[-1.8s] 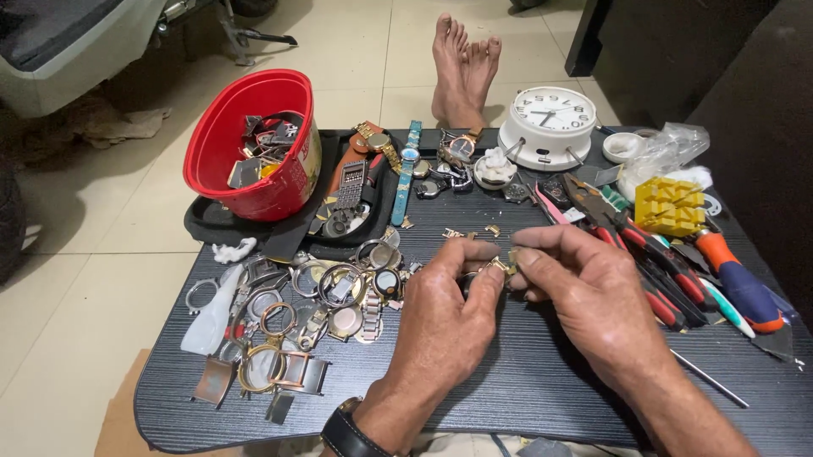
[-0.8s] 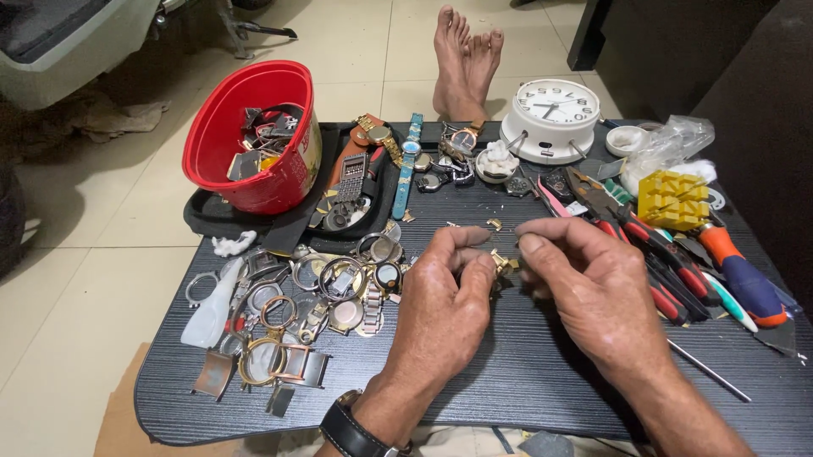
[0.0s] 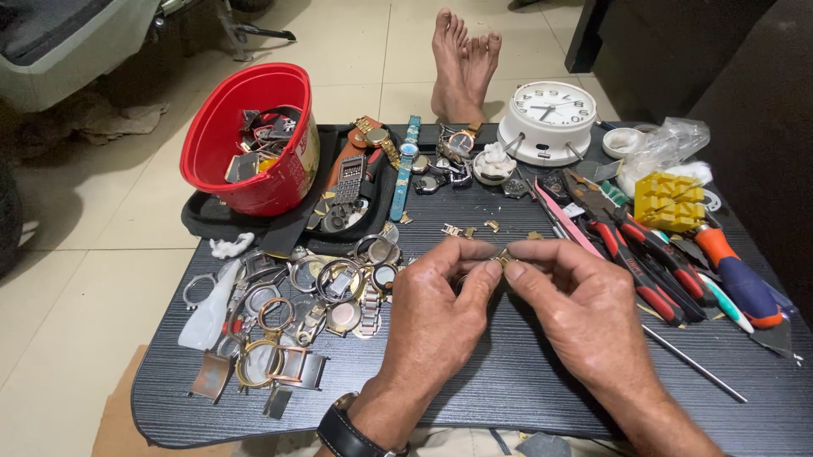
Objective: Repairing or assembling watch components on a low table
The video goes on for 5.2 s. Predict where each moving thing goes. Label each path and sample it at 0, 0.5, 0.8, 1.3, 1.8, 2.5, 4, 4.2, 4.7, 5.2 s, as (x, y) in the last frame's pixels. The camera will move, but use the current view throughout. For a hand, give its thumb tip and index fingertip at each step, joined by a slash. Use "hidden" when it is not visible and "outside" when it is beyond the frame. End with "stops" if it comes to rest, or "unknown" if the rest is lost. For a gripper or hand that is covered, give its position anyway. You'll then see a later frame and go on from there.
gold metal-band watch: (502, 259) (502, 262) (499, 267) (492, 264) (475, 254) (476, 253) (478, 248) (479, 248) (482, 251) (488, 259)
left hand: (493, 272)/(497, 261) (493, 272)/(494, 275) (489, 268)/(491, 281) (470, 257)/(471, 266) (462, 256)/(469, 260) (464, 254)/(469, 261) (466, 255)/(471, 262) (467, 253)/(472, 262) (470, 252)/(475, 260) (474, 242)/(479, 251)
right hand: (513, 279)/(508, 259) (514, 284)/(506, 263) (519, 279)/(501, 265) (512, 251)/(507, 247) (518, 245)/(524, 253) (498, 247)/(498, 246) (499, 246)/(503, 244) (495, 245)/(501, 245) (509, 236)/(496, 217) (503, 247)/(497, 230)

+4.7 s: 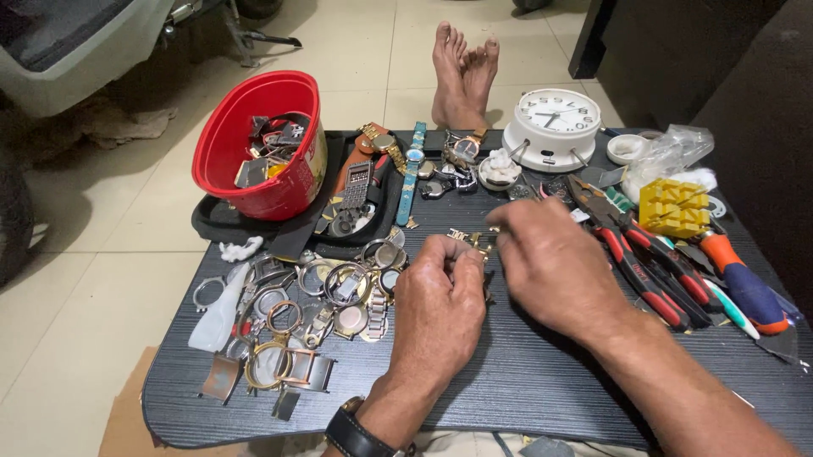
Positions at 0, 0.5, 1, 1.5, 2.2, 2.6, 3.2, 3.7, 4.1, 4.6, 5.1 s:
gold metal-band watch: (484, 258) (490, 265) (489, 262) (486, 266) (487, 266) (489, 266) (492, 265) (486, 267) (482, 265) (487, 273) (497, 274)
small watchmaker's hammer: (647, 333) (647, 333) (647, 333) (647, 333) (647, 333) (647, 333) (647, 333) (647, 333) (647, 333) (647, 333) (598, 295)
left hand: (472, 258)/(476, 267) (475, 249)/(481, 258) (472, 249)/(481, 259) (471, 253)/(480, 262) (472, 248)/(479, 258) (473, 250)/(481, 260) (476, 252)/(482, 266) (474, 253)/(487, 266) (473, 256)/(489, 269) (491, 281)/(501, 278) (491, 281)/(491, 278)
right hand: (510, 242)/(497, 224) (504, 253)/(499, 237) (503, 259)/(500, 243) (503, 274)/(499, 261) (506, 263)/(511, 244) (508, 263)/(514, 242) (503, 268)/(505, 254) (504, 268)/(499, 250) (498, 275)/(487, 253) (505, 271)/(498, 266) (584, 303)/(606, 299)

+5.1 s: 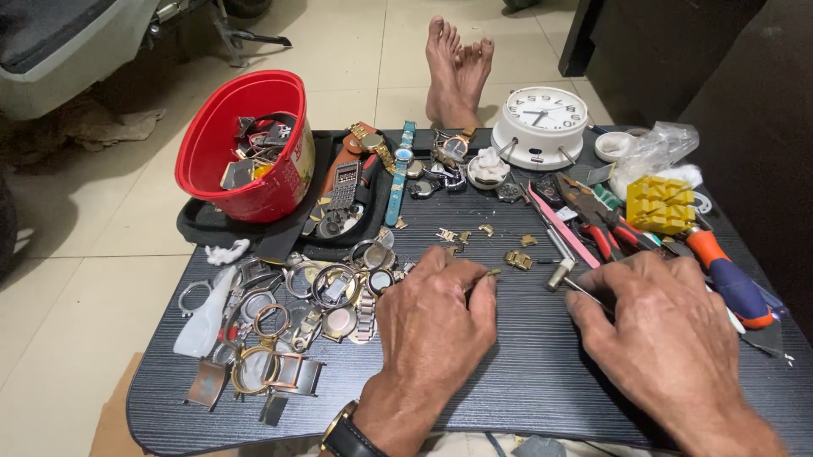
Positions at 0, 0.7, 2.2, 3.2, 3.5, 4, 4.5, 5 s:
gold metal-band watch: (489, 274) (482, 286) (510, 269) (499, 275) (501, 281) (491, 292) (483, 290) (485, 290)
small watchmaker's hammer: (589, 294) (534, 264) (658, 348) (658, 348) (570, 294) (574, 287) (542, 280) (531, 283)
left hand: (483, 282)/(483, 279) (489, 291)/(482, 289) (500, 283)/(512, 264) (490, 281)/(490, 288) (493, 284)/(492, 290) (479, 306)/(491, 294) (478, 298)/(466, 243) (478, 300)/(465, 239)
right hand: (576, 302)/(598, 298) (547, 277)/(544, 277) (527, 270)/(518, 276) (522, 270)/(514, 269) (586, 313)/(596, 309) (599, 302)/(615, 316) (561, 303)/(559, 293) (548, 314)/(543, 299)

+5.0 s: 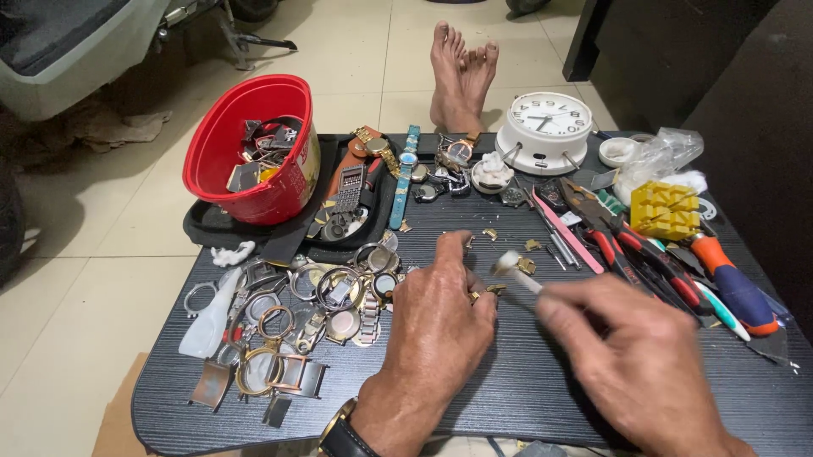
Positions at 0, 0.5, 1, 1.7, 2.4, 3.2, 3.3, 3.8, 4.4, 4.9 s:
gold metal-band watch: (486, 291) (483, 291) (483, 296) (486, 292) (484, 295) (484, 258) (487, 259) (493, 275) (500, 287) (490, 293)
small watchmaker's hammer: (532, 284) (520, 295) (525, 296) (526, 286) (526, 293) (572, 280) (576, 280) (655, 332) stops
left hand: (480, 301)/(467, 240) (483, 301)/(461, 232) (476, 308)/(469, 307) (477, 304)/(470, 298) (480, 306)/(469, 301) (485, 271)/(476, 278) (494, 269)/(487, 272) (505, 288)/(503, 237) (503, 302)/(505, 280) (493, 294)/(497, 290)
right hand: (549, 315)/(545, 301) (539, 321)/(532, 311) (541, 320)/(537, 317) (542, 315)/(537, 304) (542, 319)/(540, 314) (590, 308)/(584, 293) (595, 309)/(590, 293) (556, 291)/(545, 285) (525, 286)/(511, 274) (520, 283)/(511, 285)

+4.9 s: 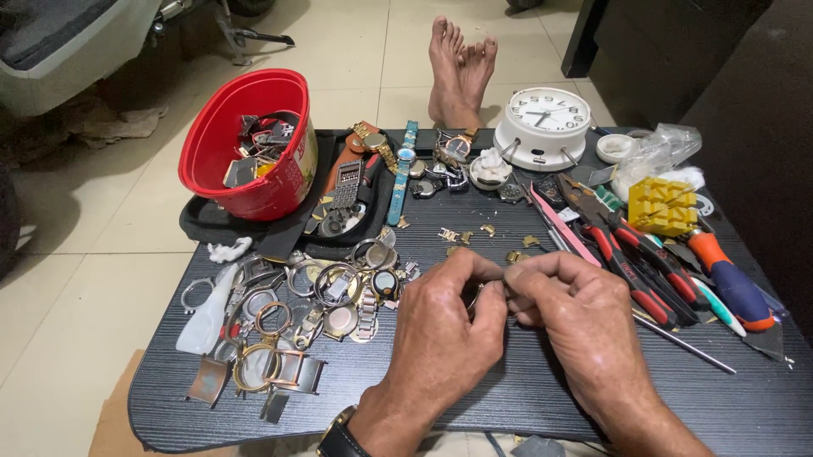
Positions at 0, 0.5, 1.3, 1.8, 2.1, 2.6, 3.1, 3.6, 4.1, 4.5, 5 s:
gold metal-band watch: (488, 291) (490, 270) (484, 260) (494, 267) (498, 275) (497, 269) stops
small gold band link: (488, 230) (488, 230) (501, 247) (510, 258) (500, 254) (498, 261) (498, 260) (500, 259) (499, 257) hidden hidden
left hand: (491, 291)/(495, 288) (496, 284)/(490, 283) (481, 269)/(477, 272) (487, 271)/(483, 278) (489, 275)/(487, 283) (490, 276)/(491, 286) (487, 276)/(488, 285) (485, 274)/(489, 284) (488, 269)/(493, 277) (482, 266)/(486, 277) (479, 262)/(480, 279)
right hand: (518, 281)/(509, 283) (509, 275)/(509, 261) (493, 233)/(483, 209) (523, 262)/(524, 253) (513, 260)/(509, 245) (511, 274)/(502, 263) (512, 276)/(503, 263) (513, 275)/(504, 261) (510, 274)/(506, 258) (509, 278)/(506, 255) (512, 281)/(507, 258)

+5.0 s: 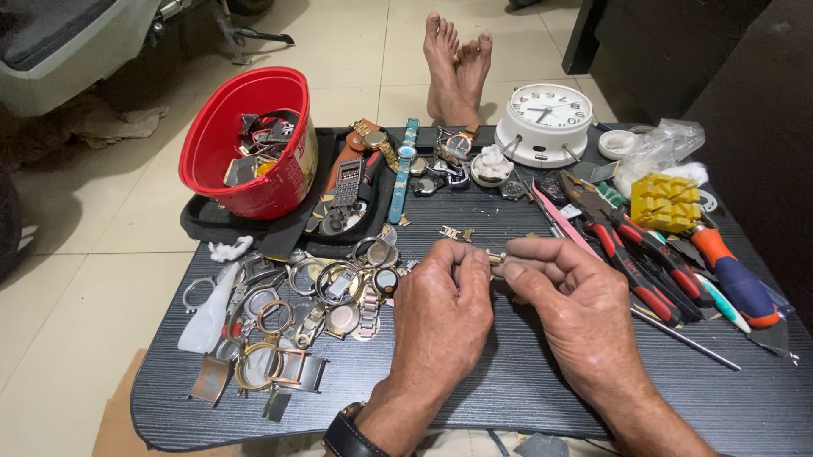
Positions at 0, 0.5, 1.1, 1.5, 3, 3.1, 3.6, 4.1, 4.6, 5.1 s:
gold metal-band watch: (495, 263) (498, 265) (497, 274) (489, 285) (485, 252) (485, 253) (487, 259) (488, 258) (489, 256) (483, 261)
right hand: (513, 277)/(509, 254) (515, 272)/(509, 254) (515, 275)/(502, 262) (500, 286)/(499, 269) (500, 250)/(489, 234) (497, 249)/(489, 235) (504, 263)/(493, 252) (505, 261)/(490, 249) (513, 264)/(492, 253) (541, 224)/(537, 221)

